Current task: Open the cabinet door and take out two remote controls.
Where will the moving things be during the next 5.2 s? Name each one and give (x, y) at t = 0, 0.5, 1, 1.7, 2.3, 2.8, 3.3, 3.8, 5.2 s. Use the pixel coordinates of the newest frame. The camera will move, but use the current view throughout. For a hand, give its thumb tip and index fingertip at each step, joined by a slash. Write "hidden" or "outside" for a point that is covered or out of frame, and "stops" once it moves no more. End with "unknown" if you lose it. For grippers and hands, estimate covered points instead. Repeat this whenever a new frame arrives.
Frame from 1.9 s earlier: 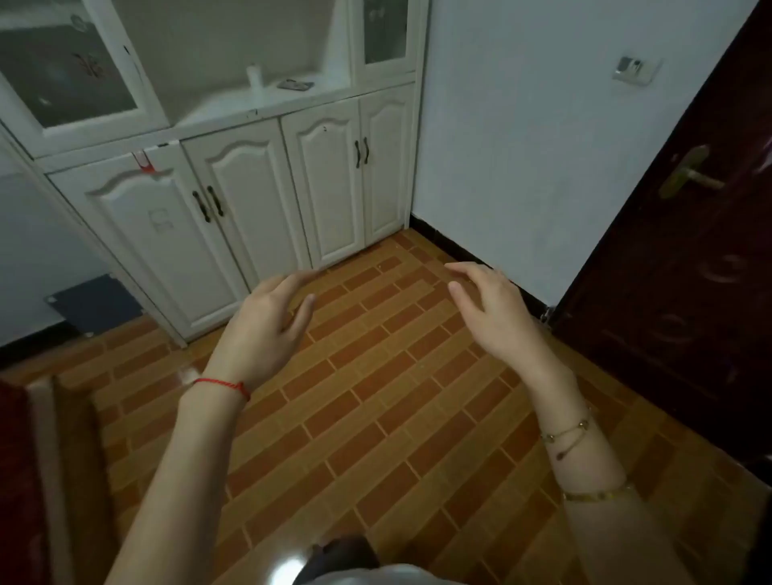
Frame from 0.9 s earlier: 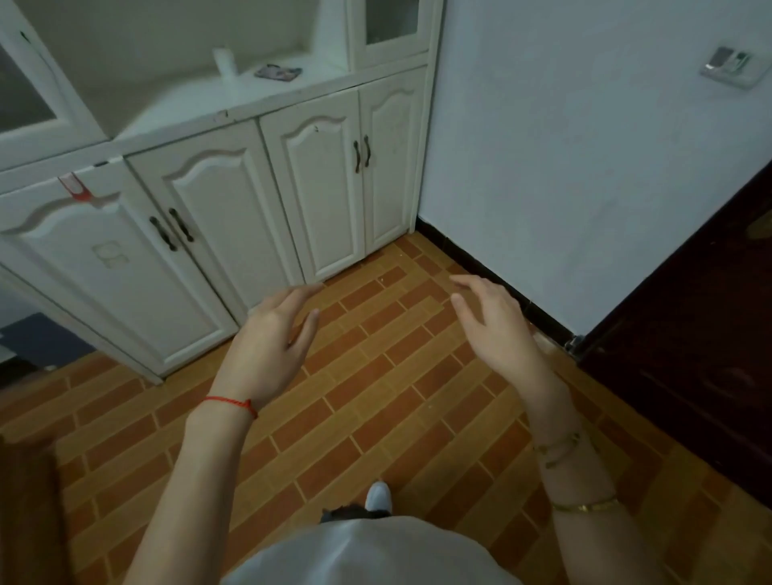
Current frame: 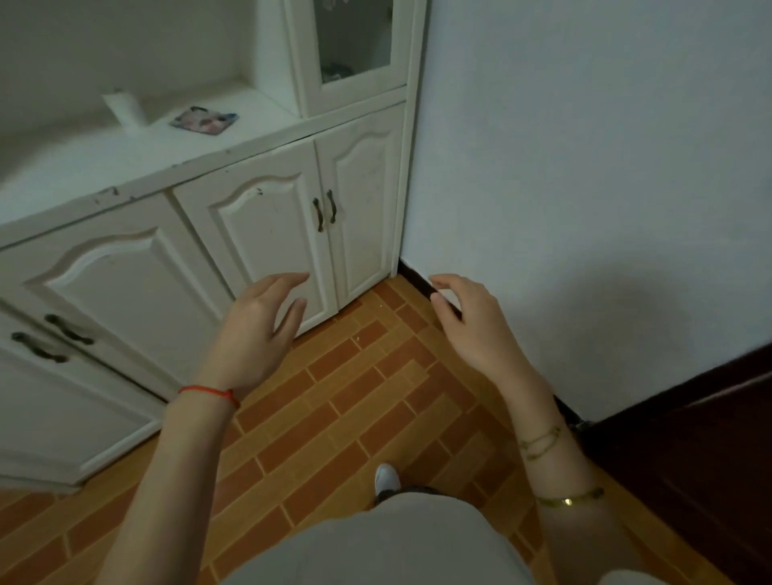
white glass-paneled cabinet door: (355, 46) (355, 46) (355, 46) (355, 46) (355, 46) (355, 46) outside outside outside
left hand: (303, 299)/(306, 277) (314, 207)/(314, 194) (282, 124)/(282, 115) (291, 72)/(290, 62) outside outside outside outside outside
right hand: (435, 291)/(429, 276) (406, 197)/(401, 190) (355, 115)/(351, 110) (347, 68)/(342, 60) outside outside outside outside outside

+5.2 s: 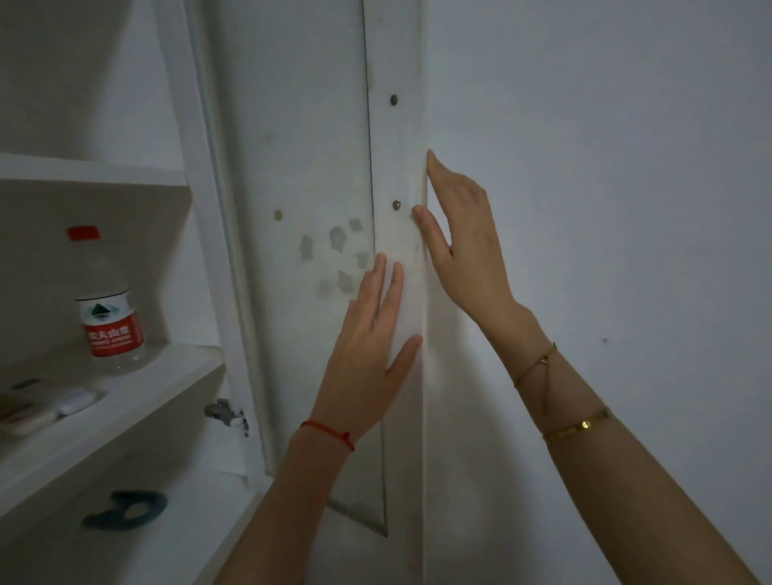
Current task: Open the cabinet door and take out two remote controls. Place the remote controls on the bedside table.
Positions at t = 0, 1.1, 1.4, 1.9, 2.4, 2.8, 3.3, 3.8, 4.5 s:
white glass-paneled cabinet door: (323, 223) (318, 229) (324, 271) stops
cream TV remote with colored buttons: (22, 413) (22, 413) (22, 413) (22, 413) (22, 413) (10, 403) (31, 403) (69, 417) outside
white air-conditioner remote with screen: (60, 394) (60, 394) (60, 394) (60, 394) (60, 394) (45, 391) (60, 394) (103, 397) outside
left hand: (421, 329)/(393, 264) (414, 311)/(399, 268) (327, 331)/(312, 298) (107, 429)/(70, 398) (19, 398)/outside (29, 404)/(1, 409) (62, 393)/(11, 405) (104, 424)/(43, 412) outside
right hand: (421, 204)/(435, 158) (436, 207)/(444, 174) (349, 265)/(345, 233) (177, 362)/(166, 336) (72, 378)/(77, 377) (48, 397)/(57, 395) (50, 400)/(56, 402) (109, 410)/(97, 398) outside

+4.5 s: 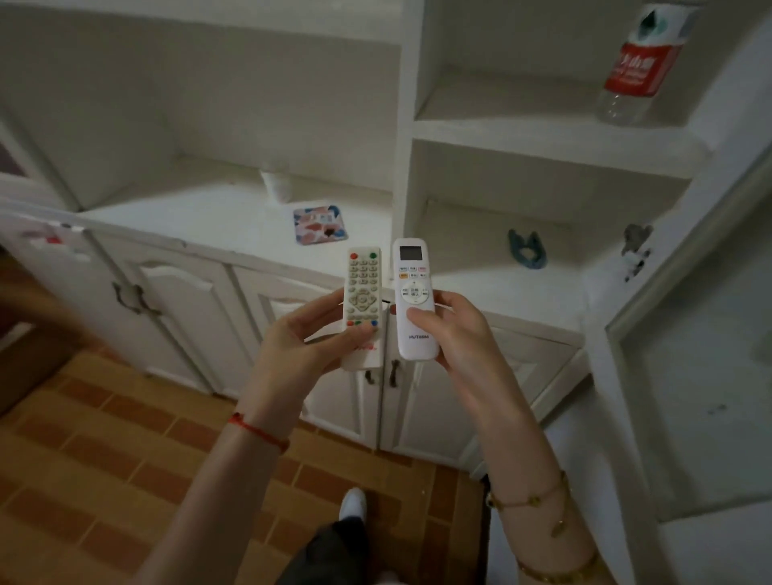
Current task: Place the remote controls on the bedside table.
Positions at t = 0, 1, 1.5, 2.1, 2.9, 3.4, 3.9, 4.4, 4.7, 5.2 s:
cream TV remote with colored buttons: (363, 306) outside outside outside hidden hidden hidden hidden hidden hidden
white air-conditioner remote with screen: (414, 299) outside outside outside hidden hidden hidden hidden hidden hidden
left hand: (370, 336)/(362, 294) outside outside outside unknown
right hand: (409, 313)/(418, 293) outside outside outside unknown

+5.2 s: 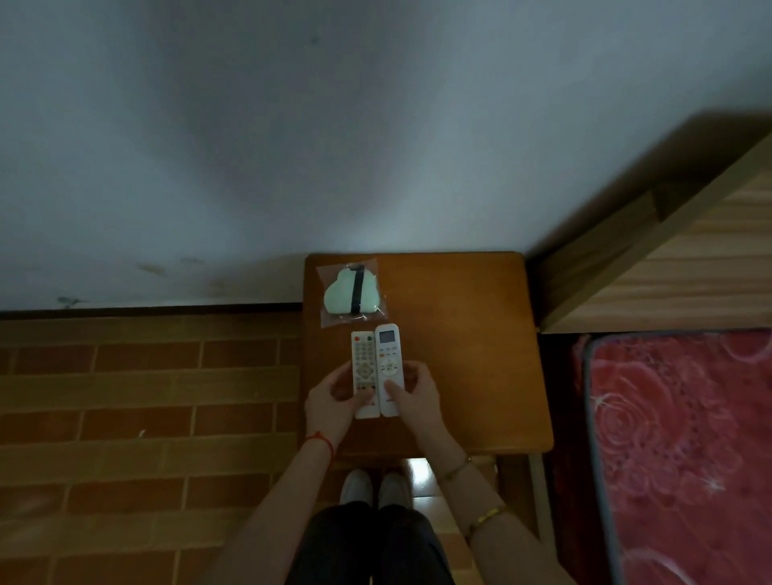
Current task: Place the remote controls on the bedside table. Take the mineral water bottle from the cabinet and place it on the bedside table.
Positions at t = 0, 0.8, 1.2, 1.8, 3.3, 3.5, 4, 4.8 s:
white air-conditioner remote with screen: (390, 369) (385, 377) (385, 377) (381, 473) hidden hidden hidden hidden
left hand: (371, 393)/(354, 362) (366, 400)/(352, 370) (367, 402)/(347, 369) (296, 459)/(282, 379) unknown
right hand: (390, 382)/(401, 367) (387, 392)/(396, 379) (392, 394)/(400, 376) (407, 423)/(423, 354) unknown

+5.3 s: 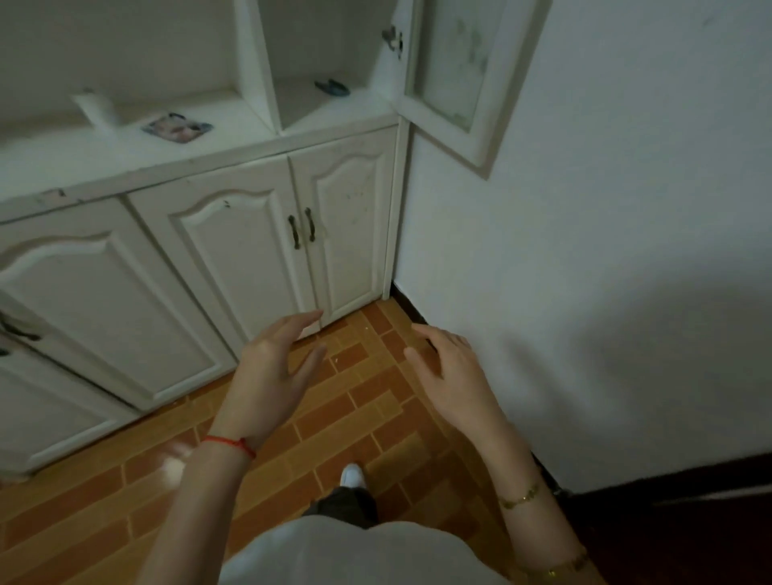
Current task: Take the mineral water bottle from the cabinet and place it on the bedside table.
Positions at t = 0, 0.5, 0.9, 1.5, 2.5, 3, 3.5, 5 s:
water bottle with red cap and label: hidden hidden outside outside outside outside outside (266, 83)
left hand: (326, 346)/(323, 313) (336, 211)/(334, 192) (347, 144)/(343, 128) (350, 58)/(345, 39) outside outside outside (274, 105)/(235, 99)
right hand: (408, 346)/(412, 321) (393, 220)/(397, 211) (389, 153)/(390, 145) (382, 67)/(380, 59) outside outside outside (288, 171)/(275, 179)

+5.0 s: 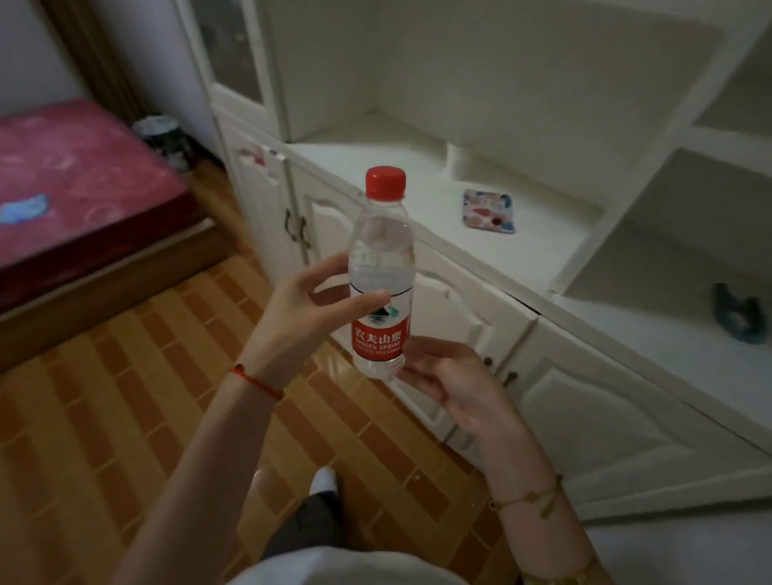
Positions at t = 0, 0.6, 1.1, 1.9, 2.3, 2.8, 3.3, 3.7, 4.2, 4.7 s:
water bottle with red cap and label: (381, 275) (68, 253) outside outside outside outside outside outside outside outside
left hand: (382, 300)/(378, 254) (59, 270)/(43, 232) outside outside outside outside outside outside outside outside
right hand: (402, 352)/(394, 341) (144, 316)/(142, 316) outside outside outside outside outside outside outside outside

